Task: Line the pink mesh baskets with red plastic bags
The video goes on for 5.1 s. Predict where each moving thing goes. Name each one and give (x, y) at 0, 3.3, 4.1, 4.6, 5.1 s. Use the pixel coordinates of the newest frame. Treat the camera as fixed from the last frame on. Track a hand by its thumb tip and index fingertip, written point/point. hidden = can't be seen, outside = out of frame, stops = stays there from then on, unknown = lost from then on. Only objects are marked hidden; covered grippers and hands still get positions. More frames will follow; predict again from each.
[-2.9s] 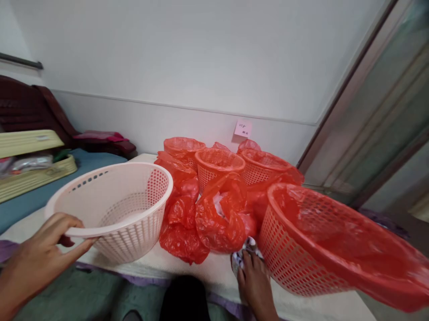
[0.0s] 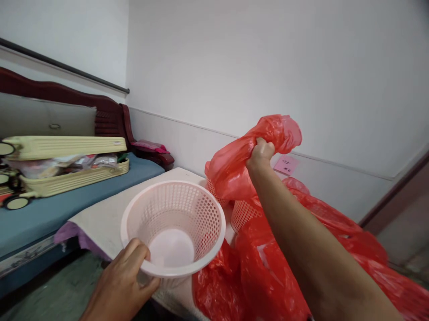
red plastic bag: (248, 159) (182, 211) (217, 212) (201, 214) (192, 215)
left hand: (151, 267)/(147, 267) (168, 245)/(163, 246) (171, 244)/(167, 242) (169, 253)/(165, 238) (182, 213)/(191, 209)
right hand: (258, 139)/(262, 141) (182, 204)/(183, 196) (237, 221)/(236, 224) unknown

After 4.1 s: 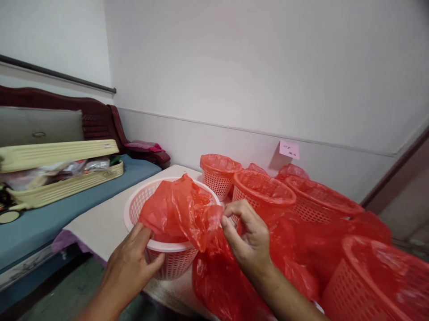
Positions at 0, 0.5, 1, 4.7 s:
left hand: (159, 246)/(155, 244) (157, 255)/(154, 240) (169, 212)/(180, 207) (159, 203)/(161, 205)

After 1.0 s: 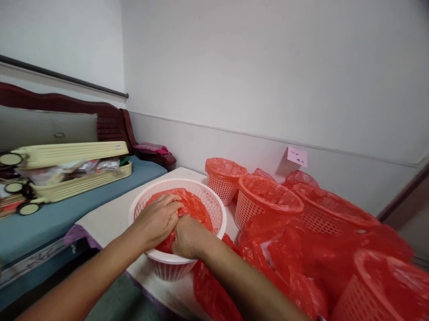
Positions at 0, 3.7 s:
left hand: (174, 212)/(184, 208) (165, 204)/(167, 205)
right hand: (168, 238)/(165, 233) (182, 220)/(178, 215)

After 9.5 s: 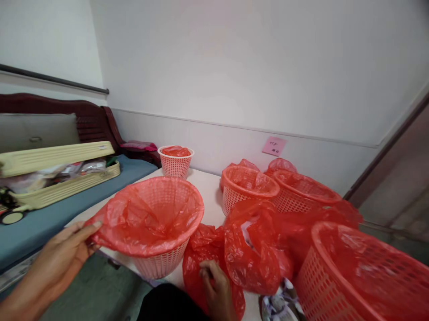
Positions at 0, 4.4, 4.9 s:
pale pink mesh basket: (154, 234) (148, 226) (148, 226)

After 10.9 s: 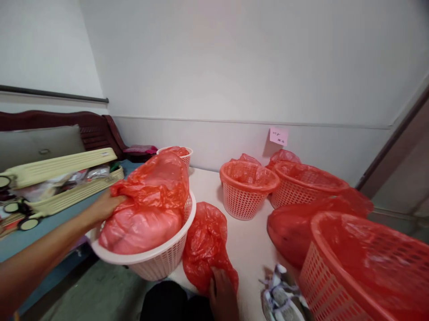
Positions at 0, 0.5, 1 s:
pale pink mesh basket: (147, 239) (141, 240) (134, 240)
filled red plastic bag: (147, 207) (146, 217) (144, 228)

